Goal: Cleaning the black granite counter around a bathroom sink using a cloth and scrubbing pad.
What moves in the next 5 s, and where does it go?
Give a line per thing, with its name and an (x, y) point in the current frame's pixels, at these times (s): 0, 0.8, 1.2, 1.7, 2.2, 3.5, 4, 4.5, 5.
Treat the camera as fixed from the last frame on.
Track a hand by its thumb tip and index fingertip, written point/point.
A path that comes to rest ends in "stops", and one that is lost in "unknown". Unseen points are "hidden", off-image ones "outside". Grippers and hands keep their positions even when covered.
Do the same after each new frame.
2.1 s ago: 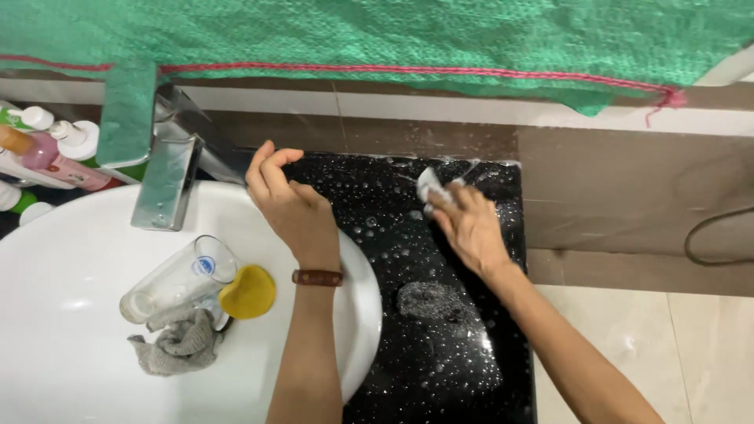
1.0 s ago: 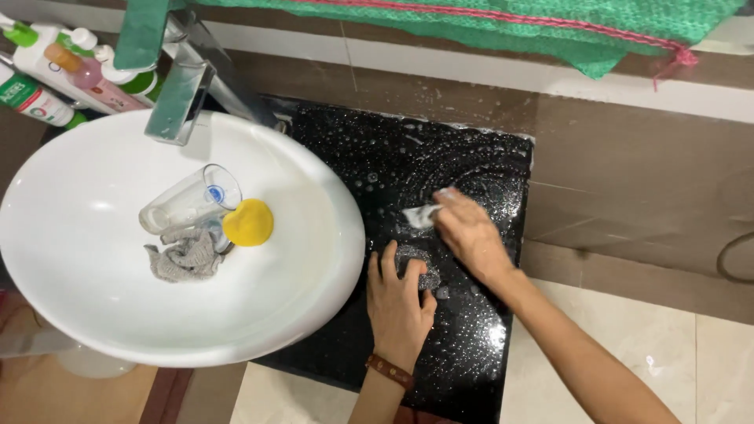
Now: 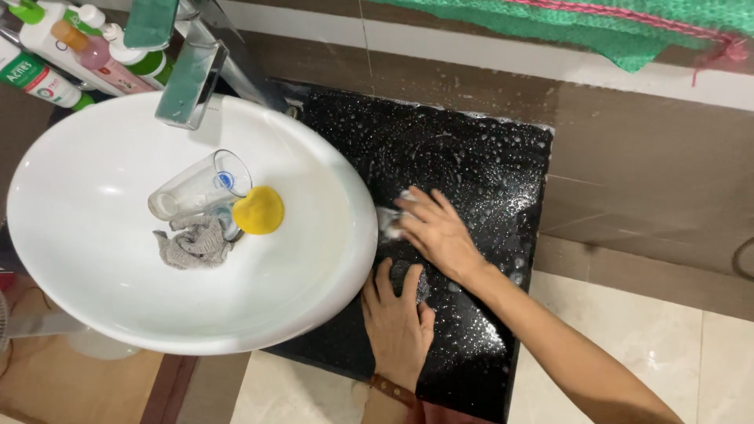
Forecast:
white cleaning cloth: (392, 220) (487, 284) (482, 328) (456, 284) (459, 230) (395, 301) (394, 318) stops
dark steel wool scrubber: (408, 280) (407, 289) (367, 323) (341, 342) (340, 349) (230, 386) (257, 386) (306, 335) (326, 320)
left hand: (423, 306)/(413, 270) (415, 319)/(418, 289) (375, 356)/(375, 331) (351, 375)/(343, 351) (353, 373)/(339, 348) (222, 417)/(200, 384) (229, 394)/(275, 380) outside/(210, 390) (212, 402)/(205, 362)
right hand: (404, 233)/(398, 220) (495, 304)/(495, 298) (485, 358)/(488, 344) (446, 326)/(452, 299) (454, 250)/(461, 240) (344, 340)/(350, 312) (224, 415)/(227, 382) (273, 364)/(277, 340) (305, 335)/(306, 324)

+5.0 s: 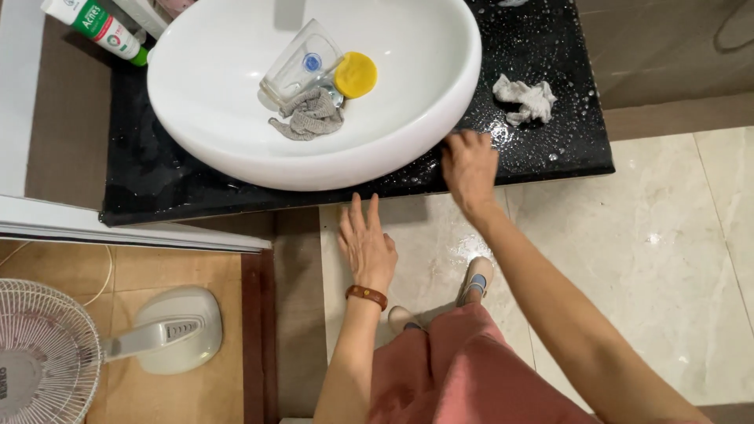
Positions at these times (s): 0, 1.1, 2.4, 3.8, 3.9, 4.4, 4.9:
dark steel wool scrubber: (455, 144) hidden (452, 148) (404, 169) (401, 173) (455, 147) (480, 130)
left hand: (384, 237)/(372, 196) (365, 235)/(368, 192) (367, 233)/(373, 235) (375, 221)/(370, 202) (376, 226)/(377, 221) (386, 221)/(392, 221) (442, 207)/(456, 162)
right hand: (448, 150)/(450, 136) (410, 194)/(404, 168) (452, 167)/(452, 146) (420, 185)/(408, 163) (420, 192)/(407, 165) (463, 174)/(453, 145) (487, 152)/(480, 123)

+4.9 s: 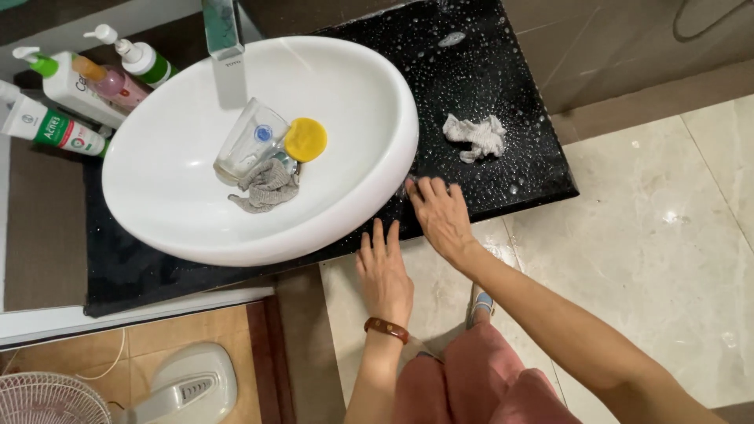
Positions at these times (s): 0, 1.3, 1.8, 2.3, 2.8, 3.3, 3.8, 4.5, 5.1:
dark steel wool scrubber: (412, 185) (425, 135) (438, 156) (422, 181) (417, 186) (421, 146) (424, 131) (412, 99) (419, 83)
left hand: (386, 269)/(391, 223) (408, 235)/(402, 201) (412, 241)/(403, 204) (414, 230)/(405, 204) (415, 236)/(404, 208) (439, 193)/(423, 164) (460, 180)/(430, 156) (465, 177)/(431, 152) (468, 171)/(436, 147)
right hand: (424, 206)/(412, 178) (441, 153)/(430, 120) (445, 178)/(434, 159) (431, 185)/(424, 169) (426, 189)/(419, 171) (425, 151)/(420, 135) (427, 139)/(419, 124) (411, 107)/(405, 91) (419, 89)/(407, 74)

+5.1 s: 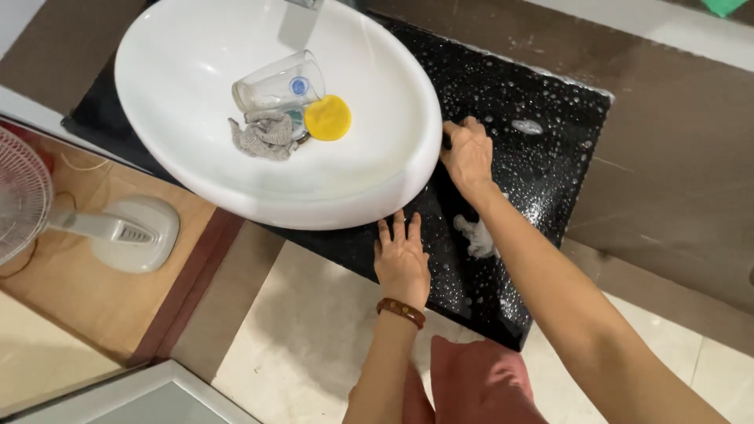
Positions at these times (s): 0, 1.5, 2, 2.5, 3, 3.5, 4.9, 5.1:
dark steel wool scrubber: (448, 140) (411, 146) (417, 150) (459, 112) stops
left hand: (427, 255)/(414, 213) (462, 193)/(429, 164) (463, 197)/(429, 169) (450, 204)/(439, 174) (447, 217)/(439, 181) (434, 220)/(435, 185) (430, 205)/(428, 193) (429, 206)/(427, 194)
right hand: (440, 148)/(439, 126) (424, 150)/(414, 134) (435, 150)/(426, 132) (454, 138)/(444, 110) (438, 171)/(424, 156) (424, 159)/(422, 148) (415, 167)/(414, 150) (413, 167)/(415, 151)

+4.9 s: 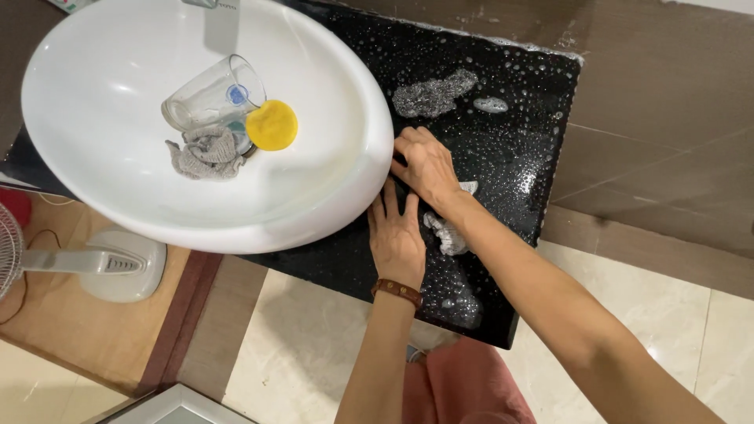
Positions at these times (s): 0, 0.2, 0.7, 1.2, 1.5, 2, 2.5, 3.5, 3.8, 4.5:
dark steel wool scrubber: (432, 94) (432, 94) (432, 94) (432, 94) (432, 94) (432, 94) (425, 98) (392, 82) (404, 112) (392, 57)
left hand: (413, 206)/(411, 192) (412, 207)/(410, 193) (401, 229)/(408, 197) (410, 245)/(385, 212) (410, 244)/(389, 212) (429, 229)/(408, 194) (422, 228)/(403, 193) (442, 185)/(424, 151) (441, 174)/(417, 136) (443, 168)/(421, 133)
right hand: (393, 165)/(389, 145) (391, 164)/(390, 147) (412, 186)/(383, 160) (413, 207)/(385, 187) (421, 208)/(386, 188) (429, 174)/(396, 149) (423, 122)/(408, 86) (389, 100)/(372, 81) (407, 125)/(387, 104) (382, 74)/(364, 59)

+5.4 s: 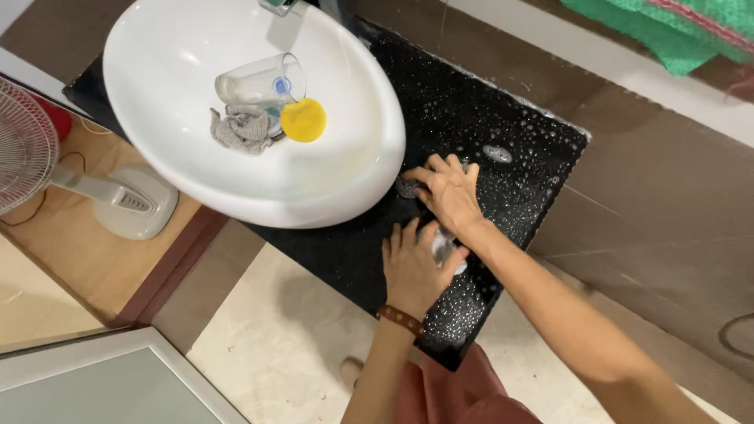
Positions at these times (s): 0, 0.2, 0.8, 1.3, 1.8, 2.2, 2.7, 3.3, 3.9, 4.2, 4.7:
white cleaning cloth: (445, 249) (440, 263) (369, 267) (393, 257) (415, 208) (438, 186) (404, 204) (266, 234) (242, 230) (321, 247) (392, 308)
dark steel wool scrubber: (418, 185) (425, 177) (457, 191) (446, 115) stops
left hand: (455, 243)/(434, 220) (433, 286)/(432, 256) (373, 290)/(362, 258) (397, 282)/(390, 242) (372, 271)/(357, 227) (379, 266)/(343, 220) (343, 273)/(336, 232) (233, 277)/(239, 234) (223, 267)/(228, 254) (231, 278)/(245, 259) (282, 272)/(292, 259)
right hand: (421, 191)/(407, 175) (420, 195)/(409, 176) (448, 210)/(445, 191) (397, 251)/(397, 224) (425, 237)/(410, 203) (434, 207)/(435, 176) (407, 229)/(402, 199) (279, 245)/(276, 224) (254, 246)/(247, 222) (318, 268)/(321, 241) (385, 323)/(388, 304)

